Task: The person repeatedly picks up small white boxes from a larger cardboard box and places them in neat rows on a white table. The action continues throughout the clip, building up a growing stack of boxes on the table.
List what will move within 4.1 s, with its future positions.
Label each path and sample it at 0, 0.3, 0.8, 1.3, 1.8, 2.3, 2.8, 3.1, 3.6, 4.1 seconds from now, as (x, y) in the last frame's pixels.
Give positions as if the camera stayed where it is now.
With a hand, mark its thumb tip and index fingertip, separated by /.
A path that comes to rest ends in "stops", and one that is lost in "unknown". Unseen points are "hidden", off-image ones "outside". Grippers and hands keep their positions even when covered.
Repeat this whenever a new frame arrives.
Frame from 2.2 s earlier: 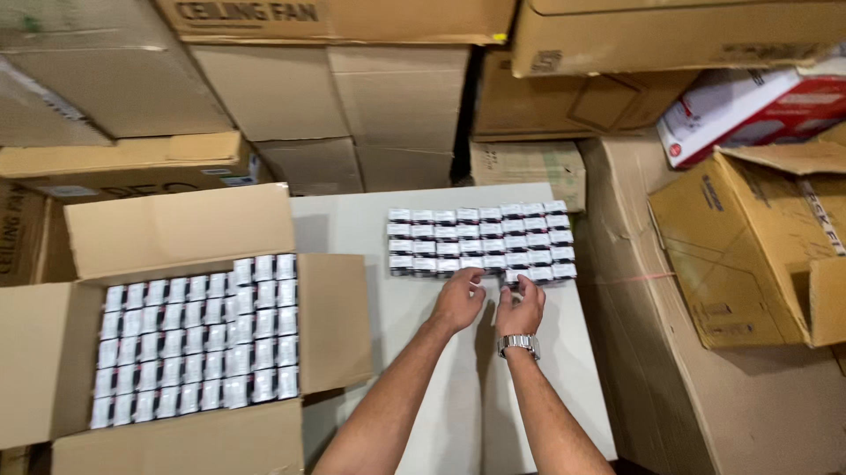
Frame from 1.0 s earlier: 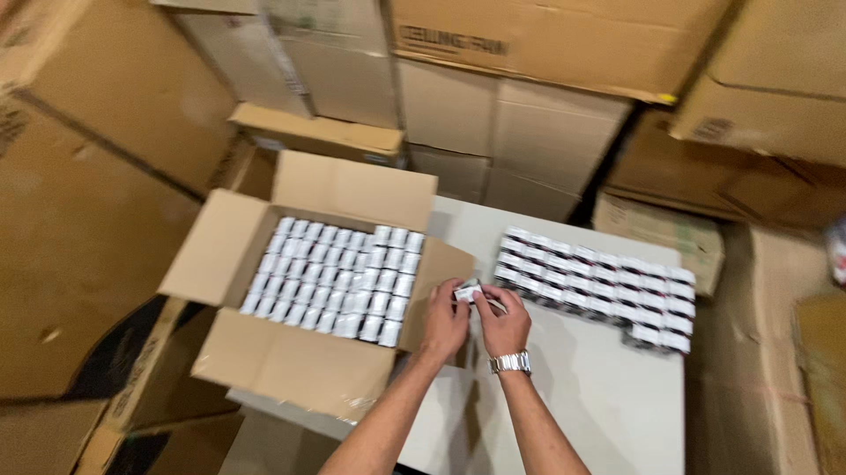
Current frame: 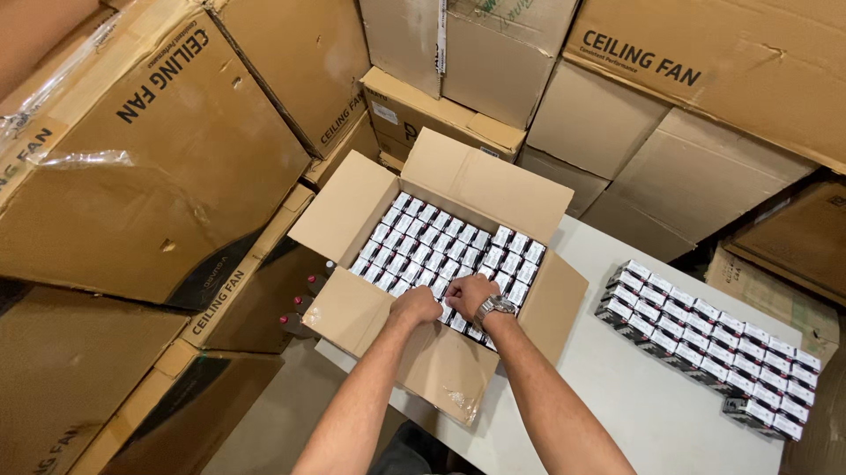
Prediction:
small white and black box: (759, 413) (759, 413) (759, 413) (758, 415) (715, 413) (613, 311) (459, 256) (453, 275) (455, 295) (455, 295)
left hand: (442, 309)/(427, 305) (439, 290)/(423, 296) (641, 329)/(638, 320) (756, 425)/(735, 396) (715, 411)/(698, 402) (608, 310)/(605, 302) (450, 259)/(453, 259) (449, 274)/(448, 280) (451, 273)/(447, 287) (594, 287)/(596, 285)
right hand: (447, 301)/(448, 301) (469, 286)/(463, 280) (634, 344)/(637, 335) (734, 426)/(770, 423) (715, 423)/(730, 418) (618, 315)/(626, 303) (461, 257)/(462, 246) (459, 274)/(458, 268) (477, 274)/(470, 266) (596, 300)/(593, 285)

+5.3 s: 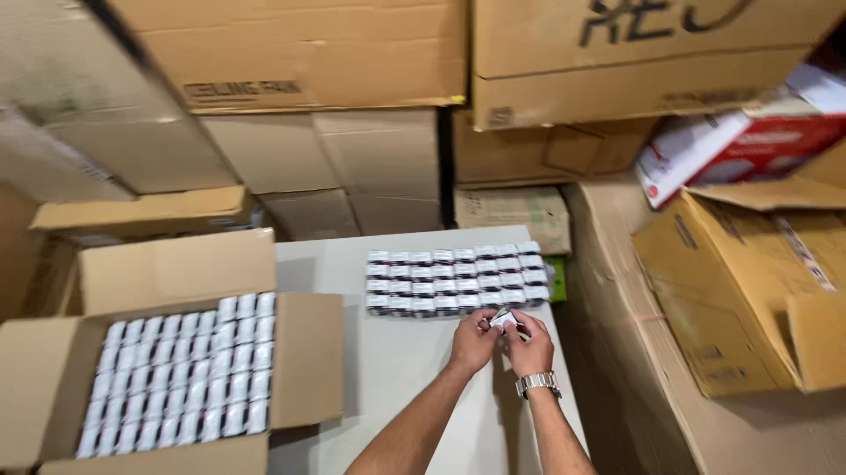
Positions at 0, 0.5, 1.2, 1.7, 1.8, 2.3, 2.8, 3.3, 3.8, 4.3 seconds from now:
small white and black box: (502, 319) (307, 328) (175, 359) (205, 364) (209, 365) stops
small white and black box: (377, 301) (377, 301) (377, 301) (377, 301) (377, 301) (377, 301) (375, 307) (375, 319) (323, 315) (198, 321)
left hand: (500, 328)/(497, 314) (300, 332)/(296, 323) (164, 364)/(167, 355) (186, 366)/(190, 365) (190, 367)/(196, 366) (201, 343)/(200, 333) (357, 313)/(362, 302) (366, 326)/(365, 312) (315, 322)/(316, 307) (183, 333)/(192, 326)
right hand: (507, 324)/(513, 310) (300, 323)/(307, 310) (177, 348)/(172, 344) (210, 349)/(206, 350) (212, 352)/(210, 352) (257, 340)/(250, 324) (371, 328)/(383, 304) (379, 333)/(381, 308) (321, 321)/(324, 307) (196, 325)/(191, 308)

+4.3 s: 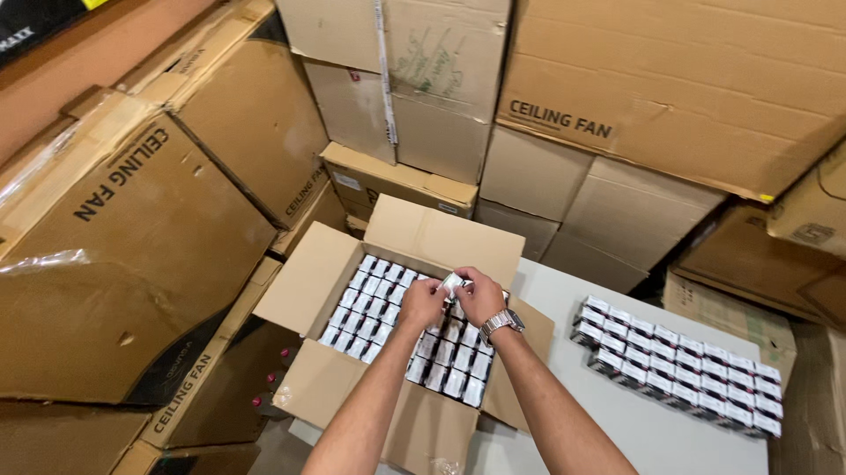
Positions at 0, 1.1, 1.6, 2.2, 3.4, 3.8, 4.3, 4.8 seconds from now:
small white and black box: (451, 285) hidden (444, 304) stops
small white and black box: (609, 359) (609, 359) (605, 357) (596, 372) (466, 266) (448, 280) stops
left hand: (444, 290)/(447, 286) (446, 292)/(440, 291) (598, 350)/(600, 346) (595, 377)/(592, 363) (461, 263)/(459, 256) (443, 277)/(441, 275) (450, 286)/(445, 283) (574, 311)/(577, 294)
right hand: (455, 288)/(455, 272) (498, 316)/(488, 295) (598, 368)/(611, 352) (599, 391)/(613, 367) (467, 281)/(476, 256) (447, 290)/(454, 270) (463, 296)/(459, 282) (579, 359)/(584, 347)

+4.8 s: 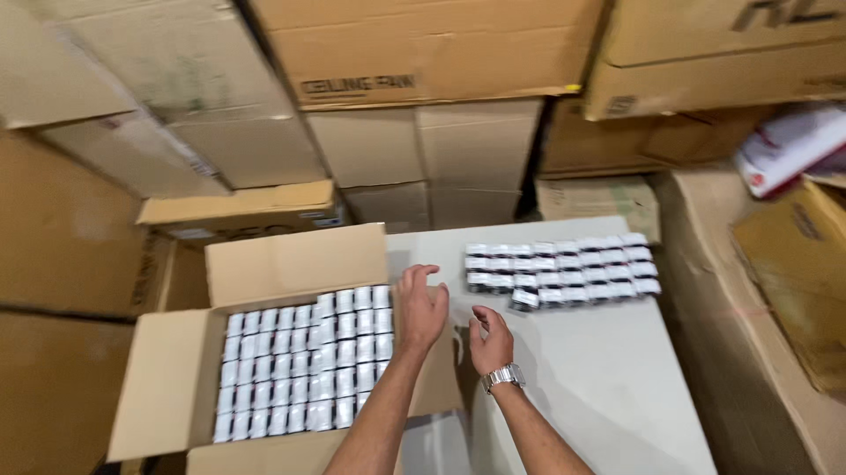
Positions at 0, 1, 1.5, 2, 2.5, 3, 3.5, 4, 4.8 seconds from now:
small white and black box: (525, 298) (503, 305) (316, 325) (287, 406) (301, 420) (298, 428) (295, 437) stops
small white and black box: (551, 296) (551, 296) (551, 296) (551, 296) (551, 296) (551, 296) (551, 296) (552, 312) (459, 325)
left hand: (441, 288)/(438, 269) (489, 302)/(491, 296) (309, 325)/(303, 317) (288, 409)/(295, 412) (297, 422)/(303, 420) (306, 381)/(298, 375) (503, 319)/(499, 308) (547, 325)/(548, 303) (455, 331)/(452, 318)
right hand: (474, 321)/(474, 307) (507, 312)/(513, 302) (319, 334)/(321, 314) (292, 402)/(292, 395) (309, 415)/(305, 409) (342, 357)/(335, 349) (507, 320)/(505, 304) (550, 334)/(565, 311) (465, 330)/(466, 312)

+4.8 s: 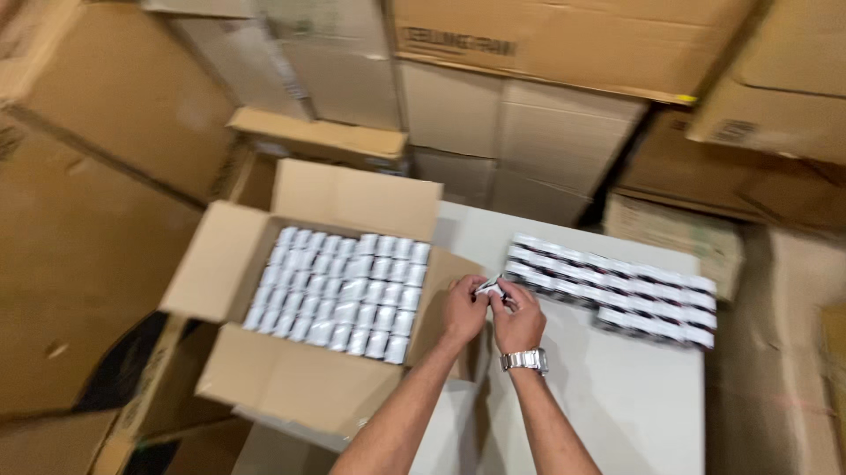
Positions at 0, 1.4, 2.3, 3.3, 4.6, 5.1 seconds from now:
small white and black box: (489, 288) (327, 306) stops
small white and black box: (611, 317) (611, 317) (611, 317) (553, 305) (334, 280) (334, 284)
left hand: (484, 293)/(485, 281) (322, 296)/(327, 298) (584, 312)/(588, 302) (549, 308)/(547, 298) (324, 278)/(333, 280) (337, 285)/(338, 281)
right hand: (494, 293)/(500, 278) (334, 275)/(333, 273) (589, 314)/(597, 305) (554, 307)/(567, 297) (335, 272)/(339, 272) (347, 263)/(346, 263)

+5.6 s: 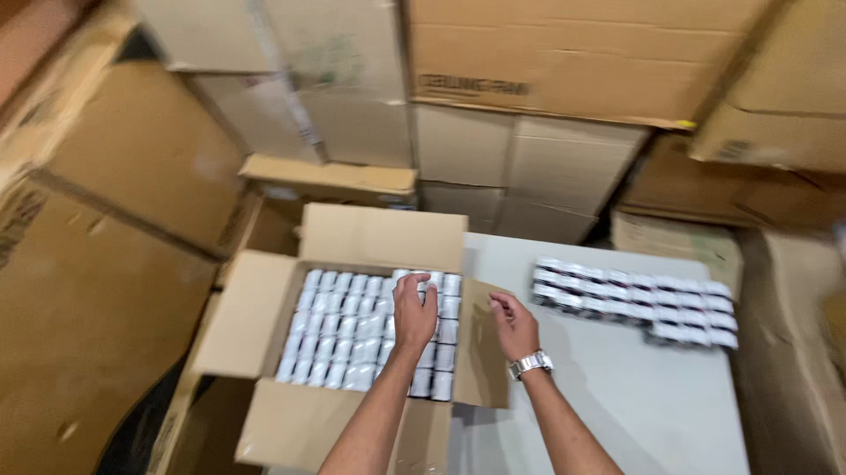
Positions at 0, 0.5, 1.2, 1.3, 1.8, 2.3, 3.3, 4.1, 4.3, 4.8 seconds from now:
small white and black box: (665, 331) (665, 331) (658, 344) (655, 348) (598, 327) (395, 276) (381, 297) (381, 306) (381, 306) hidden
left hand: (431, 287)/(430, 278) (648, 336)/(646, 326) (666, 349)/(665, 328) (661, 351)/(664, 339) (599, 332)/(600, 319) (395, 275)/(393, 271) (373, 303)/(374, 301) (555, 301)/(562, 292) (630, 334)/(635, 321) (676, 357)/(682, 332)
right hand: (495, 302)/(491, 293) (649, 339)/(654, 326) (664, 348)/(683, 345) (662, 350)/(676, 345) (604, 328)/(615, 320) (391, 271)/(395, 266) (383, 292)/(384, 292) (563, 309)/(562, 293) (639, 331)/(642, 316) (685, 362)/(708, 352)

